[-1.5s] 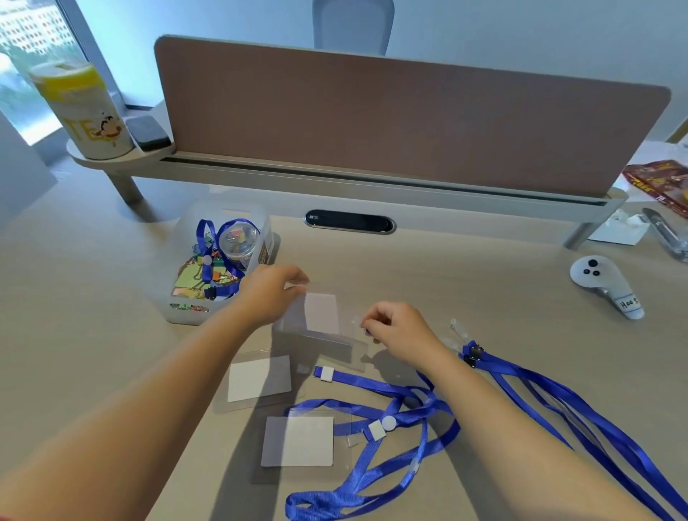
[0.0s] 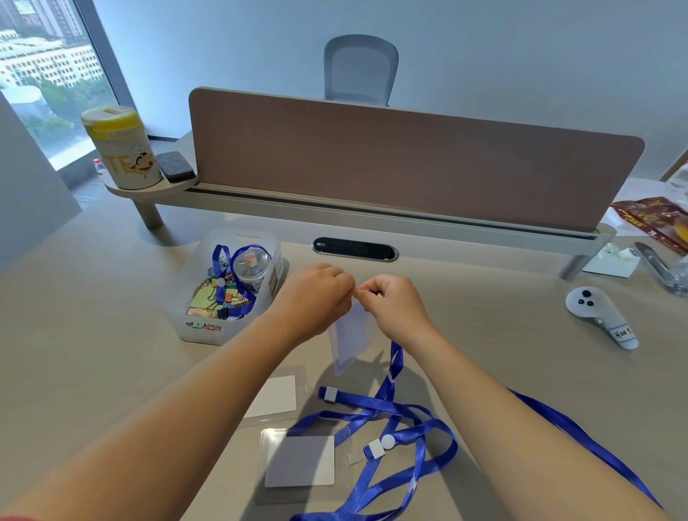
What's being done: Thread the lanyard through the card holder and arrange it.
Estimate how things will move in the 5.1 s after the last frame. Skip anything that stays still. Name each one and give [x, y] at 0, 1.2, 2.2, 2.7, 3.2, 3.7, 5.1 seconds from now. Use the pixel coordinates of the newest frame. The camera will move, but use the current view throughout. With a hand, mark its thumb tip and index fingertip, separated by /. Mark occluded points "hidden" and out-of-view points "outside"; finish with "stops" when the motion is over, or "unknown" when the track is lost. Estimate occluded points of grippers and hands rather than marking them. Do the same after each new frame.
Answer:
clear card holder with white card: [348, 335] [356, 284] [309, 170] [308, 276] [326, 304] [317, 299] [191, 233]
blue lanyard with white clasp: [392, 371] [379, 347] [435, 283] [391, 310] [397, 354] [391, 356] [224, 285]
left hand: [345, 300]/[336, 303] [353, 284]/[356, 255] [295, 175]/[300, 178] [302, 271]/[304, 274] [320, 298]/[320, 297] [310, 291]/[312, 289] [185, 238]/[197, 234]
right hand: [357, 286]/[353, 295] [359, 266]/[353, 271] [348, 146]/[349, 149] [413, 242]/[408, 234] [384, 346]/[389, 337] [398, 345]/[383, 345] [291, 274]/[287, 271]

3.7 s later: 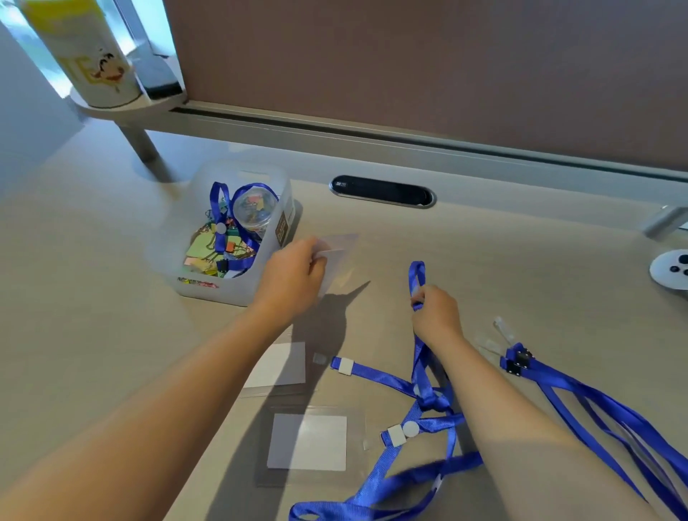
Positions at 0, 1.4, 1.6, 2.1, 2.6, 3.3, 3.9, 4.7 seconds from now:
clear card holder with white card: [331, 259] [171, 167] [323, 198] [430, 301] [427, 302] [455, 240] [496, 152] [471, 111]
blue lanyard with white clasp: [420, 328] [213, 233] stops
blue lanyard with black clasp: [607, 408] [607, 408] [607, 408] [607, 408] [650, 461] [549, 368] [517, 286] [473, 296]
left hand: [322, 248]/[326, 244] [152, 172]/[170, 167] [293, 203]/[309, 195] [411, 301]/[425, 286] [406, 302]/[413, 291] [438, 235]/[455, 222] [509, 92]/[520, 44] [390, 189]/[459, 92]
right hand: [430, 314]/[411, 312] [299, 224]/[295, 219] [421, 271]/[413, 259] [506, 374]/[502, 391] [487, 362]/[489, 356] [563, 221]/[574, 236] [558, 92]/[561, 123] [534, 47]/[510, 120]

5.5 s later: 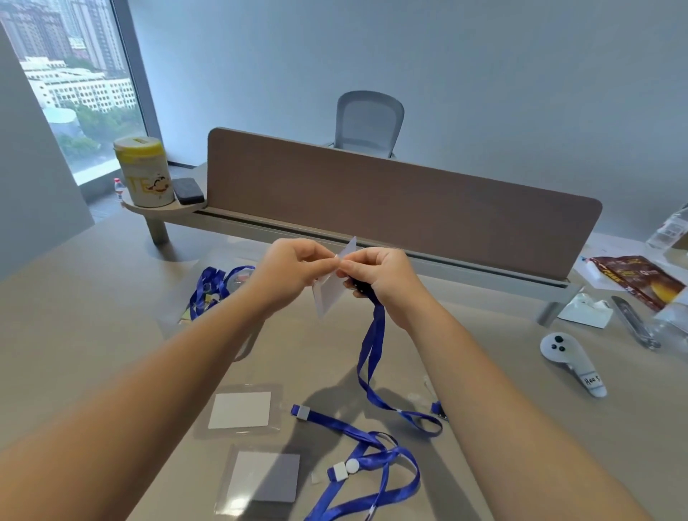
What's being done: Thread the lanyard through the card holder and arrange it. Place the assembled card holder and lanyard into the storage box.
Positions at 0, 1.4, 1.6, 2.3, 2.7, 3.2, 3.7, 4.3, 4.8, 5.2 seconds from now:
clear card holder with white card: [333, 277] [225, 350] [222, 348] [266, 299] [296, 289] [314, 302] [311, 305] [307, 314] stops
clear card holder with white card: [240, 409] [240, 409] [240, 409] [240, 409] [240, 409] [240, 409] [240, 409] [240, 409] [240, 409] [260, 394]
blue lanyard with white clasp: [371, 443] [371, 443] [371, 443] [371, 443] [371, 443] [371, 443] [371, 443] [371, 443] [367, 465] [362, 464]
blue lanyard with black clasp: [371, 354] [255, 497] [311, 469] [378, 372] [442, 327] [446, 322] [440, 334] [426, 367] stops
left hand: [340, 254]/[341, 253] [228, 359]/[247, 357] [226, 349]/[225, 363] [271, 308]/[273, 310] [303, 304]/[302, 298] [316, 305]/[318, 304] [316, 309]/[310, 304] [289, 366]/[287, 351] [254, 433]/[253, 388] [254, 397]/[256, 381]
right hand: [338, 258]/[332, 266] [240, 368]/[227, 382] [282, 388]/[293, 347] [383, 354]/[367, 352] [468, 314]/[464, 316] [471, 321]/[468, 322] [460, 333]/[462, 330] [404, 363]/[397, 362] [322, 420]/[328, 399] [314, 423]/[321, 404]

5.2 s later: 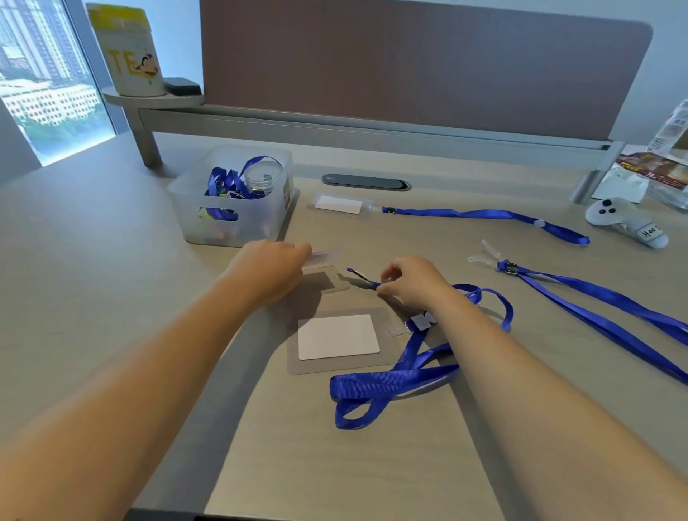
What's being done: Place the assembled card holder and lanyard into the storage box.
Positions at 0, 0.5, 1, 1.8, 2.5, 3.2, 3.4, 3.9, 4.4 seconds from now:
clear card holder with white card: [312, 259] [311, 236] [342, 240] [348, 240] [323, 249] [343, 247] [353, 256] [350, 243] [322, 200]
blue lanyard with white clasp: [435, 328] [439, 320] [446, 315] [446, 309] [438, 302] [434, 306] [433, 304] [428, 302] [423, 298]
left hand: [307, 257]/[305, 246] [308, 214]/[306, 219] [335, 245]/[337, 219] [326, 231]/[329, 213] [318, 213]/[314, 210] [331, 168]/[344, 175] [331, 169]/[341, 179] [324, 159]/[341, 168] [321, 170]/[320, 175]
right hand: [377, 285]/[378, 273] [362, 233]/[358, 241] [373, 213]/[369, 220] [352, 206]/[354, 216] [345, 190]/[341, 205] [346, 179]/[345, 188] [343, 173]/[340, 185] [347, 170]/[335, 179] [351, 162]/[352, 171]

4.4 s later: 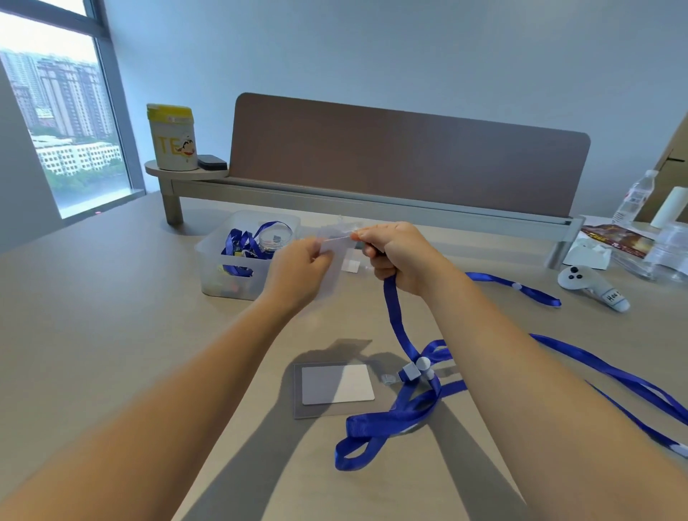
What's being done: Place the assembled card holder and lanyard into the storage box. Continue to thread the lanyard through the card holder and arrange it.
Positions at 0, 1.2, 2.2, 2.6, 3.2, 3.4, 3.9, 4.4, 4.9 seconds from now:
clear card holder with white card: [328, 264] [301, 267] [236, 251] [185, 235] [221, 222] [275, 231] [403, 289] [413, 286] [424, 248]
blue lanyard with white clasp: [411, 349] [374, 343] [313, 276] [259, 200] [247, 246] stops
blue lanyard with black and silver clasp: [602, 367] [602, 367] [602, 367] [602, 367] [602, 367] [602, 367] [602, 367] [620, 383] [575, 292]
left hand: [329, 242]/[327, 245] [295, 268]/[293, 283] [226, 230]/[229, 242] [178, 213]/[181, 219] [216, 221]/[218, 219] [279, 238]/[283, 231] [401, 292]/[408, 277] [404, 291]/[417, 277] [411, 251]/[410, 252]
right hand: [353, 237]/[354, 245] [367, 296]/[363, 298] [318, 240]/[316, 241] [260, 175]/[257, 176] [289, 239]/[288, 237] [366, 265]/[366, 265] [490, 326]/[487, 327] [474, 309]/[482, 316] [490, 243]/[489, 233]

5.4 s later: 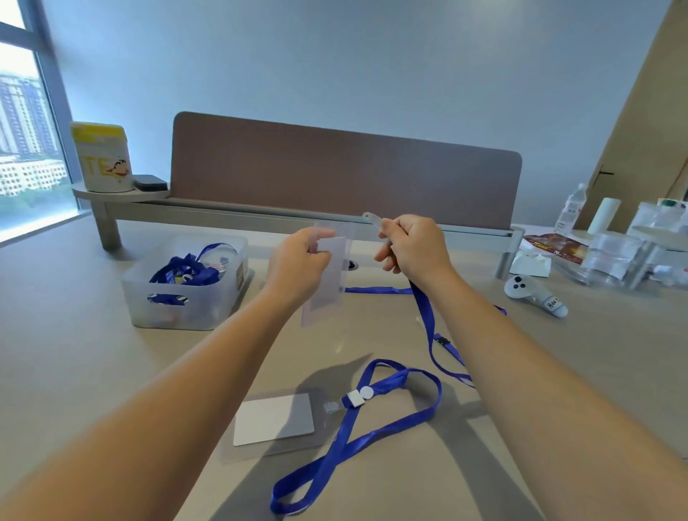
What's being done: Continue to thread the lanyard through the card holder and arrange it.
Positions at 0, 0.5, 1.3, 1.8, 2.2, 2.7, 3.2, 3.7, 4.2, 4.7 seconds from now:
clear card holder with white card: [328, 273] [316, 282] [287, 257] [313, 270] [296, 283] [290, 288] [301, 279] [300, 278] [296, 269] [259, 250]
blue lanyard with black and silver clasp: [428, 322] [384, 332] [371, 337] [348, 338] [344, 341] [341, 337] [329, 334] [330, 332] [323, 323] [359, 322]
left hand: [326, 244]/[331, 223] [317, 257]/[319, 233] [280, 305]/[314, 268] [318, 277]/[327, 257] [302, 257]/[306, 257] [295, 257]/[296, 261] [294, 251]/[298, 257] [297, 255]/[301, 261] [281, 262]/[281, 313] [268, 251]/[270, 257]
right hand: [386, 215]/[376, 239] [347, 242]/[344, 269] [333, 249]/[330, 276] [320, 262]/[314, 274] [301, 267]/[295, 278] [293, 266]/[285, 277] [296, 258]/[289, 274] [296, 262]/[289, 272] [306, 249]/[300, 259] [356, 266]/[364, 253]

